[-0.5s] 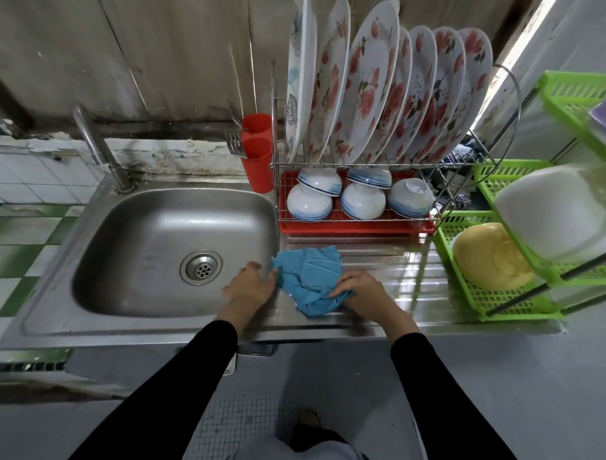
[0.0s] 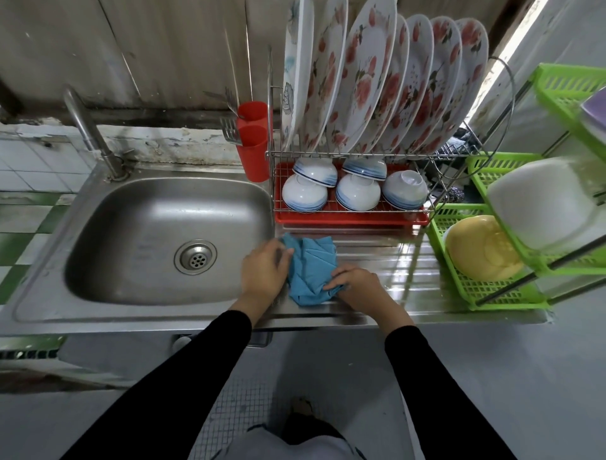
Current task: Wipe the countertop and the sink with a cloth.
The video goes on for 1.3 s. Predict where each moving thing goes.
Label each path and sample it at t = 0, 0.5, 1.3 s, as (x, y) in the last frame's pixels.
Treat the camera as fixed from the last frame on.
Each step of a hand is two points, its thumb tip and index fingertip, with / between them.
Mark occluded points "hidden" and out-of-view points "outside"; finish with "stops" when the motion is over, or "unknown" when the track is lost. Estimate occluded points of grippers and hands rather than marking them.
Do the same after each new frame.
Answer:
blue cloth: (311, 269) (317, 269) (315, 250)
left hand: (290, 248)/(286, 250) (309, 307)/(310, 276) (309, 248)/(309, 236)
right hand: (330, 296)/(317, 275) (336, 280)/(331, 276) (322, 240)/(322, 238)

